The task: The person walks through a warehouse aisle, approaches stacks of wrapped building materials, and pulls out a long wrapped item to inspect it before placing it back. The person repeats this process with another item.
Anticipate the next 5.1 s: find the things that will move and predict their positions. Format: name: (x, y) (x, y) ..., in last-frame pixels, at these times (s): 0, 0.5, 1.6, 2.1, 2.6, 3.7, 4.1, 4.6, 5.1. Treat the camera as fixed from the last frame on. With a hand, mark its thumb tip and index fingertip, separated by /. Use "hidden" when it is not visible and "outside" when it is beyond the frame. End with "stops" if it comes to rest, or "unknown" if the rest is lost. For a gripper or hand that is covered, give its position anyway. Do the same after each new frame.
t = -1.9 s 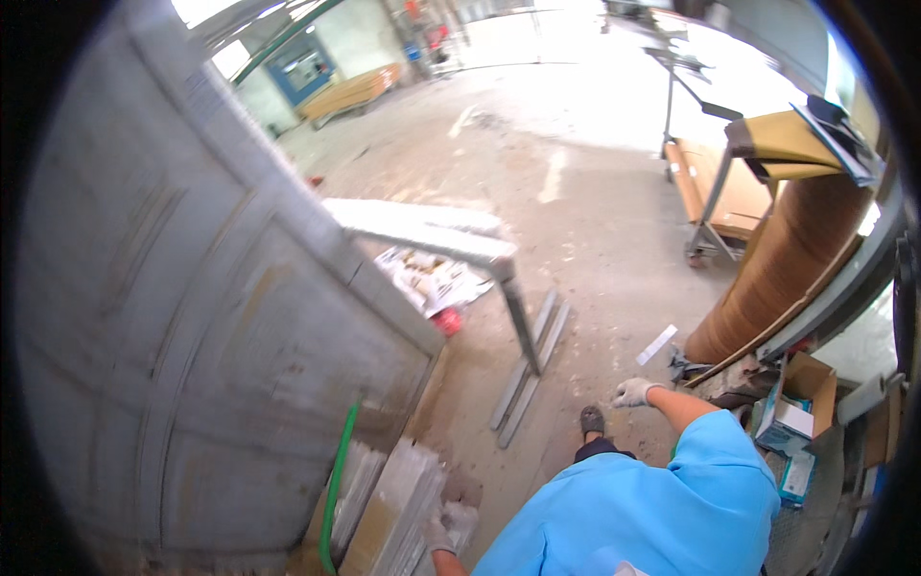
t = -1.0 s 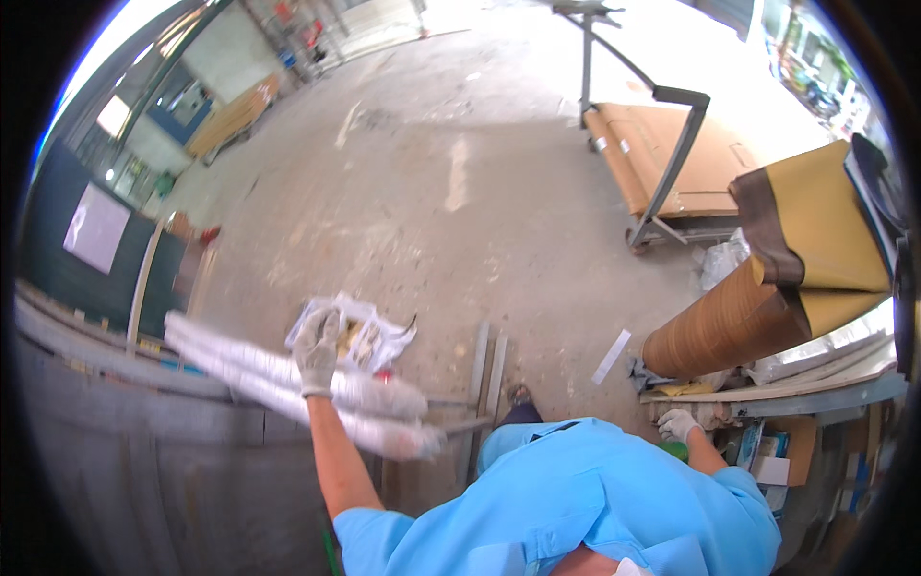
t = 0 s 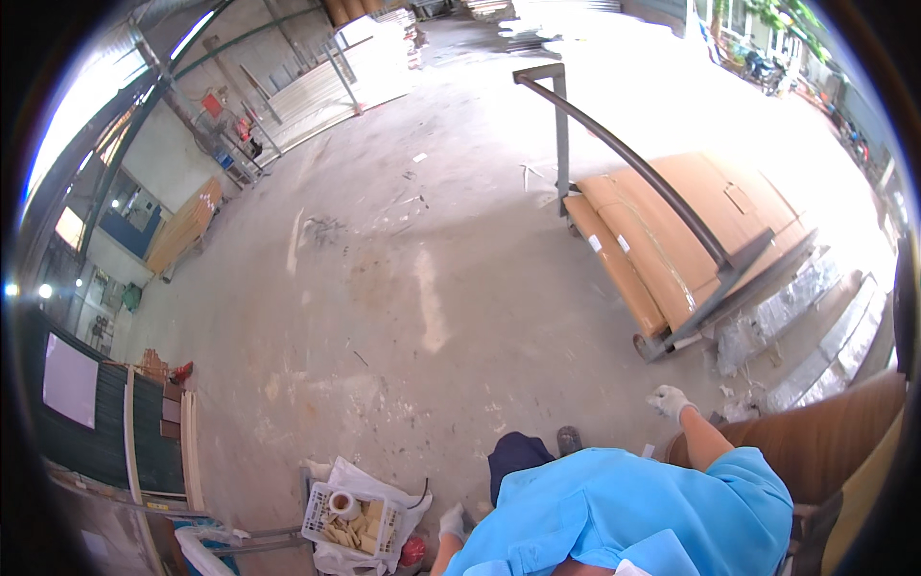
left hand: (462, 504)/(468, 513) (385, 430)/(391, 433) (366, 295)/(372, 300) (338, 260)/(340, 264) (365, 199)/(367, 201) (381, 102)/(381, 107) (393, 106)/(394, 110) (397, 70)/(398, 74) (417, 67)/(418, 71)
right hand: (648, 400)/(653, 402) (548, 334)/(560, 336) (498, 201)/(507, 206) (448, 191)/(456, 197) (459, 162)/(459, 165) (450, 104)/(453, 108) (458, 67)/(462, 70) (454, 70)/(455, 73) (469, 47)/(472, 49)

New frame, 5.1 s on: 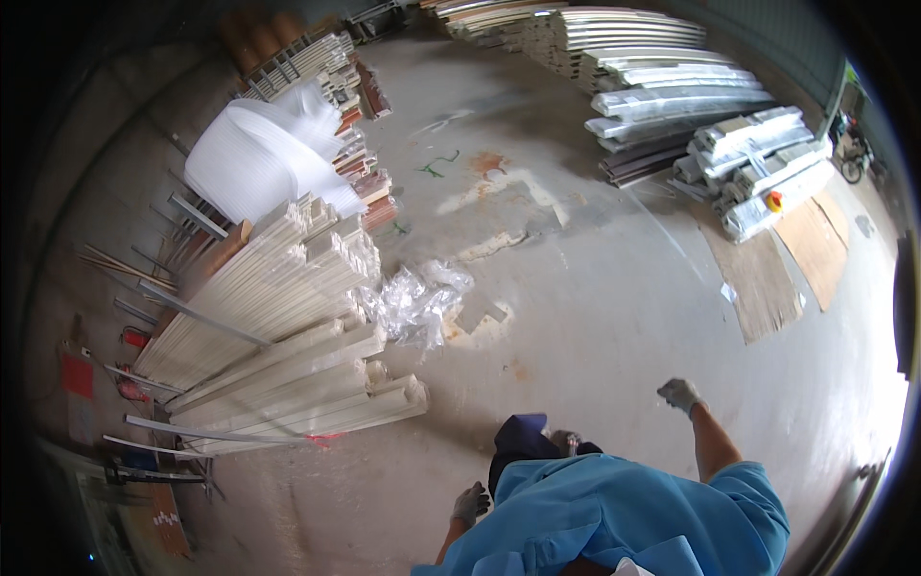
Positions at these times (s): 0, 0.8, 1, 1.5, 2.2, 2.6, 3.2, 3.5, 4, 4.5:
left hand: (478, 483)/(485, 491) (416, 237)/(422, 246) (443, 227)/(447, 238) (427, 183)/(435, 192) (436, 105)/(440, 111) (424, 88)/(427, 94) (427, 66)/(427, 69) (430, 58)/(432, 63) (412, 43)/(414, 48) (431, 43)/(432, 45)
right hand: (659, 392)/(663, 392) (600, 267)/(606, 276) (596, 213)/(601, 223) (541, 128)/(545, 133) (527, 85)/(528, 87) (504, 63)/(503, 63) (500, 54)/(502, 55) (495, 33)/(495, 34) (474, 36)/(477, 38) (480, 26)/(481, 27)

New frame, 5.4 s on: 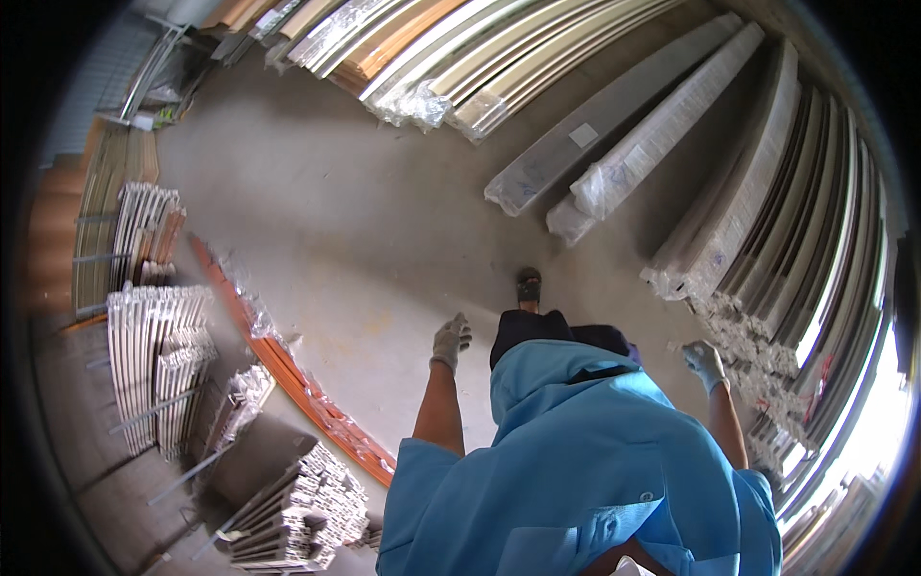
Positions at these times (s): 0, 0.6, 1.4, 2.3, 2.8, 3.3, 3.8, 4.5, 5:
left hand: (459, 313)/(466, 321) (486, 268)/(488, 281) (618, 250)/(610, 256) (613, 232)/(606, 234) (615, 224)/(610, 225) stops
right hand: (682, 350)/(685, 353) (674, 301)/(675, 303) (615, 265)/(620, 260) (607, 245)/(609, 237) (608, 240)/(611, 232) stops

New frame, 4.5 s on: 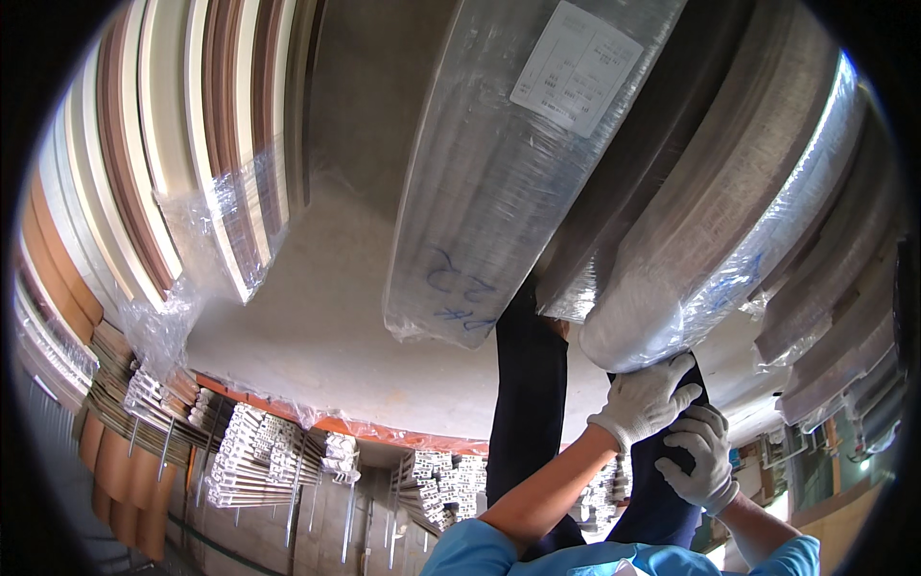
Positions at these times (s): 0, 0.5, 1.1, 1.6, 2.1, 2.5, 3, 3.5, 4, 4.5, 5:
left hand: (697, 390)/(689, 359) (696, 392)/(689, 359) (694, 391)/(686, 360) (694, 390)/(685, 361) (695, 391)/(687, 362) (694, 392)/(686, 364) (695, 392)/(686, 364) (696, 391)/(689, 359) (695, 389)/(688, 360) (700, 378)/(688, 349) (679, 367)/(670, 352)

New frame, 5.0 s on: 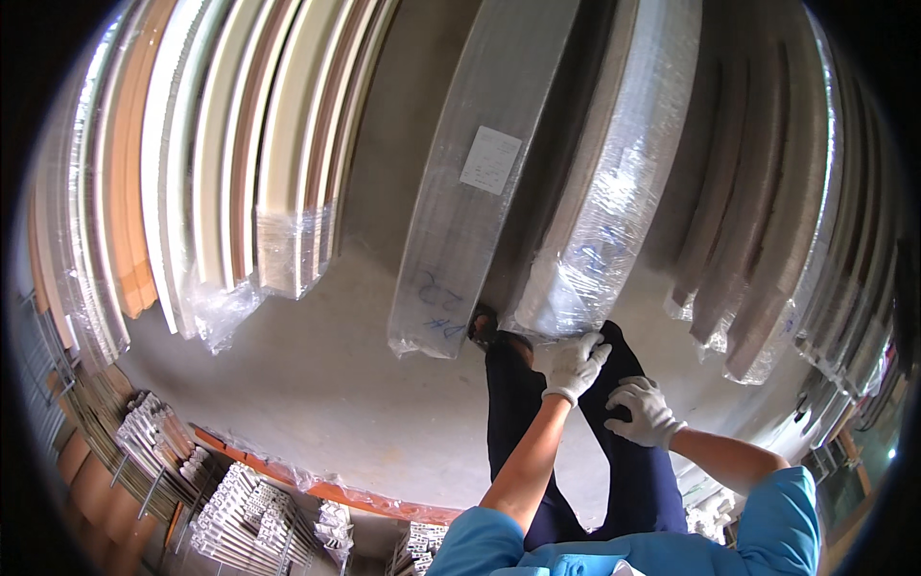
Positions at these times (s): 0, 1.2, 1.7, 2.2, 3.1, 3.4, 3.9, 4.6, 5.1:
left hand: (609, 347)/(601, 340) (473, 509)/(473, 502) (411, 521)/(417, 507) (428, 528)/(437, 522) (577, 553)/(568, 543) (567, 563)/(548, 567) (514, 556)/(514, 551) (639, 554)/(621, 555) (649, 538)/(634, 539)
right hand: (612, 426)/(614, 408) (750, 418)/(753, 397) (733, 424)/(736, 409) (654, 515)/(659, 506) (660, 528)/(663, 515) (672, 528)/(676, 516) (637, 552)/(637, 544) (661, 554)/(660, 548) (639, 558)/(633, 553)

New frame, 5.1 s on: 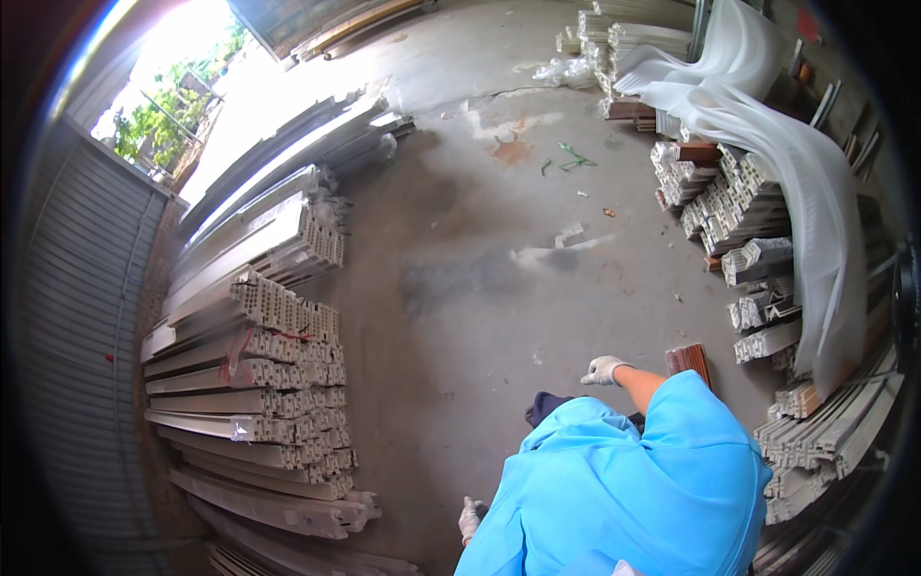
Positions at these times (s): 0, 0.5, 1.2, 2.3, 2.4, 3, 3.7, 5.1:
left hand: (467, 496)/(483, 504) (483, 506)/(496, 510) (549, 528)/(563, 518) (636, 563)/(640, 553) (638, 561)/(642, 550) (645, 553)/(646, 541) (628, 565)/(627, 556) (636, 559)/(639, 545)
right hand: (582, 381)/(592, 376) (554, 376)/(545, 378) (520, 359)/(522, 357) (518, 499)/(519, 495) (519, 502)/(519, 498) (517, 532)/(512, 527) (527, 505)/(528, 497) (525, 535)/(516, 527)

